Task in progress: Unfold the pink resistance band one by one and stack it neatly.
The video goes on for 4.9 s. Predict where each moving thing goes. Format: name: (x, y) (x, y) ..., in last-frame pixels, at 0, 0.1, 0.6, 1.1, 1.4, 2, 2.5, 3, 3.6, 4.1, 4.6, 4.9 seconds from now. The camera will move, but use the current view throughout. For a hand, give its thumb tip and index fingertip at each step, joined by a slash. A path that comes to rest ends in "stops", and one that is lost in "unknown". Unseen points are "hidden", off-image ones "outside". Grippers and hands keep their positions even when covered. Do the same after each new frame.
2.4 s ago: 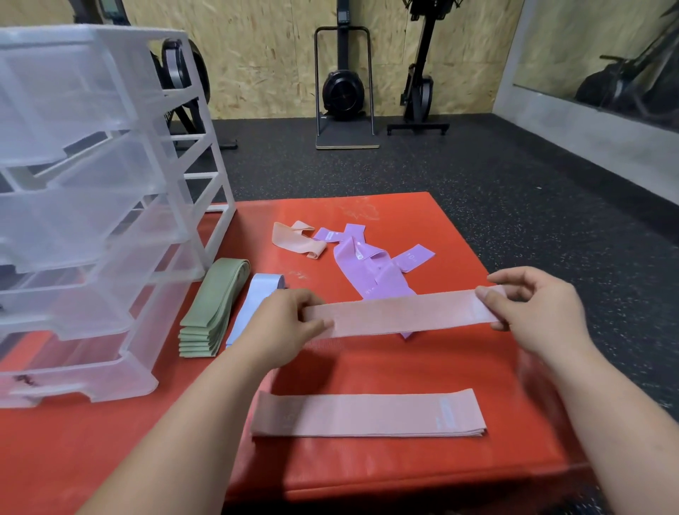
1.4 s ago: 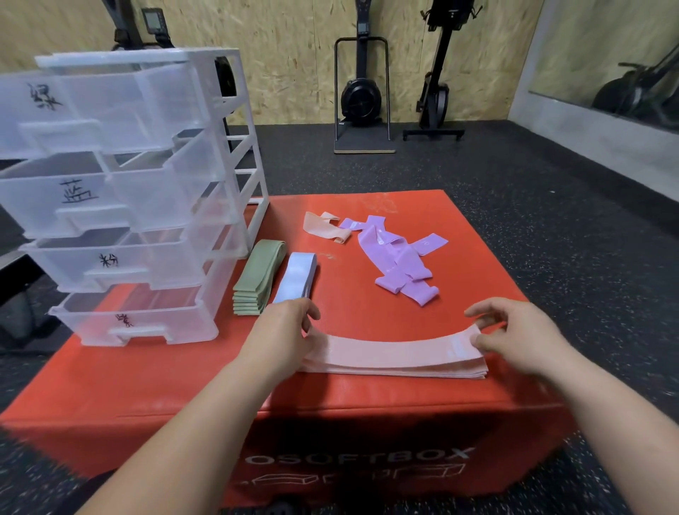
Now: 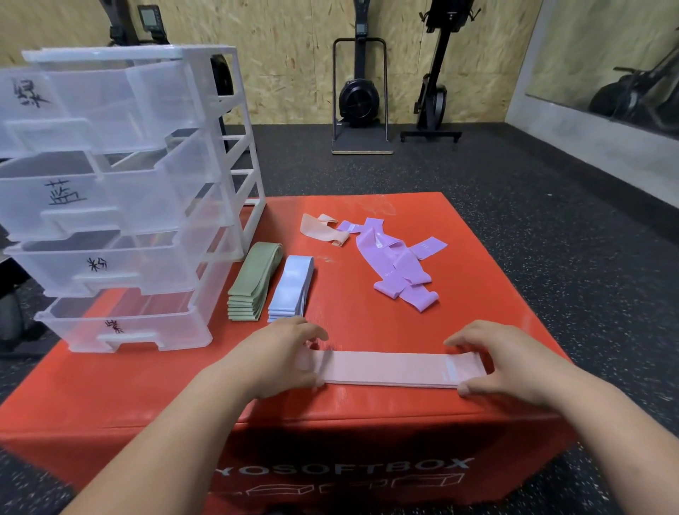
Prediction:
pink resistance band: (323, 229) (323, 229) (323, 229) (323, 229) (343, 221) (390, 289) (406, 290) (400, 296) (379, 280) (403, 303) (391, 345) (391, 358)
left hand: (325, 379)/(330, 333) (338, 361)/(337, 324) (362, 323)/(359, 294) (359, 328)/(351, 310) (360, 320)/(355, 299) (360, 299)/(356, 275) (400, 280)/(404, 278) (399, 273)/(399, 261) (329, 245)/(329, 251) (319, 280)/(317, 288) (302, 327)/(302, 319) (301, 341)/(305, 328)
right hand: (461, 391)/(445, 346) (445, 369)/(436, 333) (355, 271)/(351, 248) (335, 249)/(339, 240) (353, 227)/(355, 218) (424, 287)/(418, 287) (414, 273)/(413, 268) (408, 276)/(404, 272) (435, 312)/(432, 292) (482, 318)/(480, 296) (478, 343)/(477, 324) (476, 356)/(471, 339)

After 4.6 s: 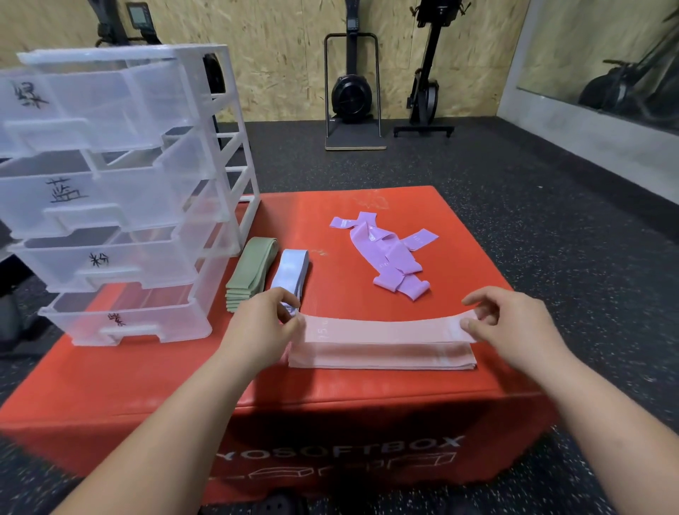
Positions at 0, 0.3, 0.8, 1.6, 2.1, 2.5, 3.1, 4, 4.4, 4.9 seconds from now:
pink resistance band: (384, 331) (383, 345) (385, 351) (383, 352) hidden hidden hidden hidden hidden hidden
stack of pink resistance bands: (382, 359) (382, 359) (382, 359) (382, 359) (389, 354) (392, 355) (400, 352) (396, 340) (359, 329) (322, 345)
left hand: (298, 316)/(298, 308) (297, 329)/(301, 317) (312, 349)/(315, 316) (311, 367)/(320, 318) (342, 366)/(347, 341) (339, 366)/(344, 345) (364, 346)/(360, 335) (395, 327)/(395, 321) (339, 302)/(339, 300) (274, 343)/(268, 331)
right hand: (465, 327)/(463, 309) (463, 339)/(459, 323) (454, 359)/(450, 327) (456, 373)/(442, 338) (457, 350)/(456, 332) (462, 360)/(462, 349) (455, 340)/(451, 316) (392, 373)/(396, 295) (370, 358)/(368, 300) (351, 366)/(343, 316)

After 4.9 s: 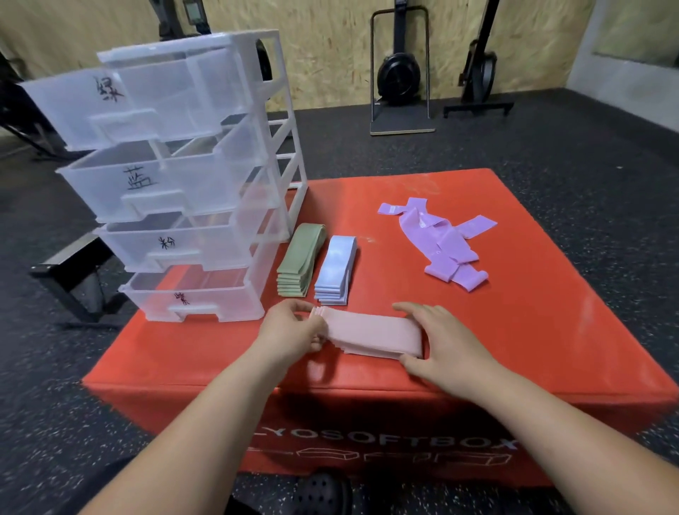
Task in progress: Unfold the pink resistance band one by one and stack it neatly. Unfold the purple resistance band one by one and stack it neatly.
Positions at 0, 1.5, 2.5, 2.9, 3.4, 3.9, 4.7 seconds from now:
stack of pink resistance bands: (371, 333) (386, 341) (380, 320) (382, 296) (373, 281) (374, 272) (373, 284)
purple resistance band: (455, 269) (455, 269) (455, 269) (455, 269) (455, 269) (455, 269) (515, 283)
left hand: (325, 328)/(318, 316) (371, 360)/(379, 325) (374, 331)/(375, 298) (379, 297)/(375, 289) (362, 320)/(362, 298) (370, 312)/(363, 305) (433, 296)/(429, 278)
right hand: (403, 357)/(395, 304) (411, 364)/(401, 322) (404, 323)/(396, 292) (406, 266)/(404, 238) (379, 275)/(372, 258) (417, 257)/(413, 247) (521, 307)/(524, 298)

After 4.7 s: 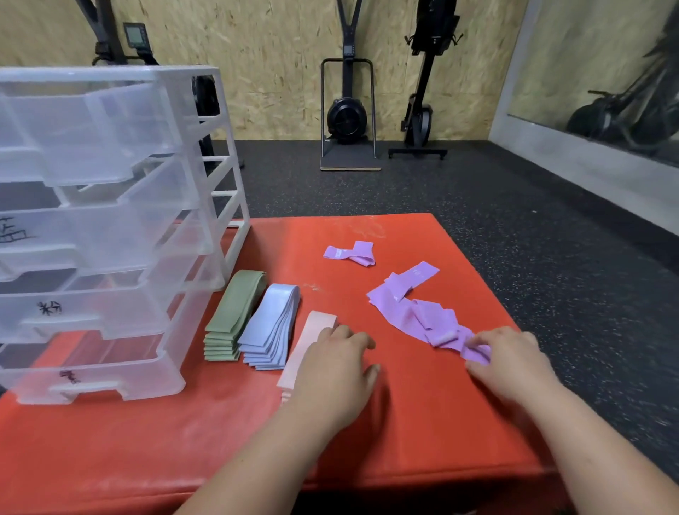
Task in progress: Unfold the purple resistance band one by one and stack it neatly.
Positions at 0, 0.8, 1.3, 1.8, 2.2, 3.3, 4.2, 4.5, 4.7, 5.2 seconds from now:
purple resistance band: (458, 338) (447, 297) (450, 351) (484, 377) (464, 406) (444, 417) stops
purple resistance band: (404, 316) (404, 316) (404, 316) (404, 316) (404, 316) (404, 316) (404, 316) (433, 323) (439, 316) (454, 309)
left hand: (379, 359)/(374, 337) (402, 334)/(402, 314) (436, 331)/(438, 322) (423, 407)/(387, 406) (370, 401)/(363, 400) (351, 390)/(351, 370) (379, 349)/(380, 336) (389, 343)/(388, 332) (387, 339)/(386, 326) (403, 335)/(406, 323)
right hand: (465, 363)/(468, 351) (456, 278)/(458, 278) (455, 313)/(452, 310) (525, 340)/(521, 338) (535, 375)/(534, 370) (530, 416)/(537, 400) (472, 338)/(472, 323) (459, 340)/(466, 334) (466, 320)/(473, 318) (489, 318)/(502, 302)

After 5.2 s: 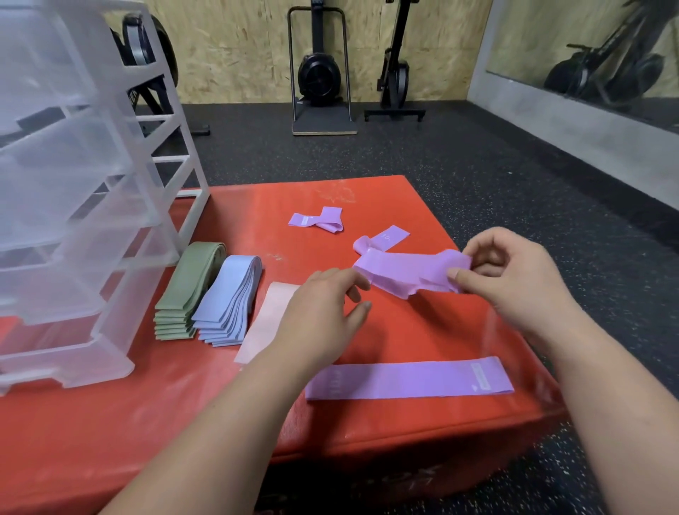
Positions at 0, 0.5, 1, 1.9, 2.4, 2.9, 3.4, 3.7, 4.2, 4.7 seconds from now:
purple resistance band: (412, 271) (416, 266) (384, 262) (351, 246) (379, 249) (412, 275) (419, 300) (423, 285) (424, 311) (425, 371)
left hand: (366, 302)/(368, 289) (385, 286)/(382, 261) (389, 270)/(389, 267) (316, 218)/(316, 218) (304, 222)/(306, 218) (324, 254)/(325, 243) (335, 281)/(337, 283) (321, 272)/(323, 279) (310, 285)/(312, 293) (310, 331)/(307, 329)
right hand: (453, 279)/(465, 262) (444, 263)/(449, 234) (413, 263)/(419, 235) (393, 300)/(392, 278) (448, 289)/(439, 276) (468, 285)/(464, 298) (475, 316)/(479, 310) (492, 289)/(498, 299) (503, 306)/(500, 297) (501, 349)/(509, 352)

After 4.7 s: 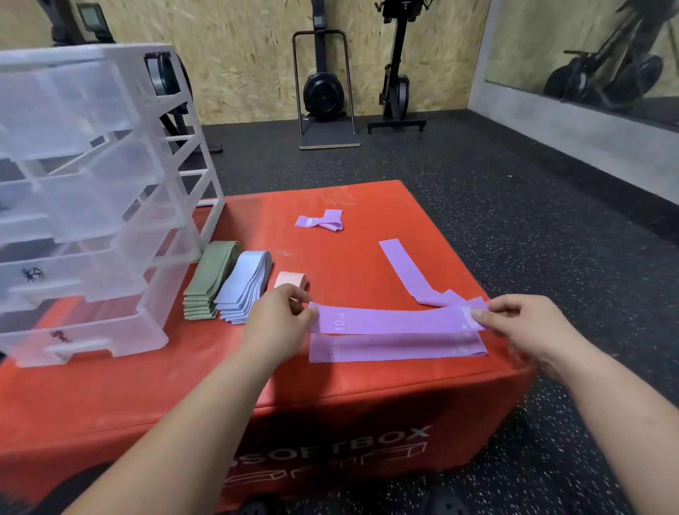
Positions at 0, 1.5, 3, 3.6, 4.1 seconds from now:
purple resistance band: (398, 320) (395, 344) stops
purple resistance band: (415, 282) (415, 282) (384, 269) (377, 275) (386, 249)
left hand: (312, 305)/(309, 304) (330, 361)/(335, 320) (361, 264)/(355, 246) (365, 270)/(362, 255) (378, 288)/(373, 284)
right hand: (472, 315)/(480, 318) (474, 363)/(458, 328) (385, 264)/(384, 265) (379, 275)/(373, 267) (405, 222)/(405, 217)

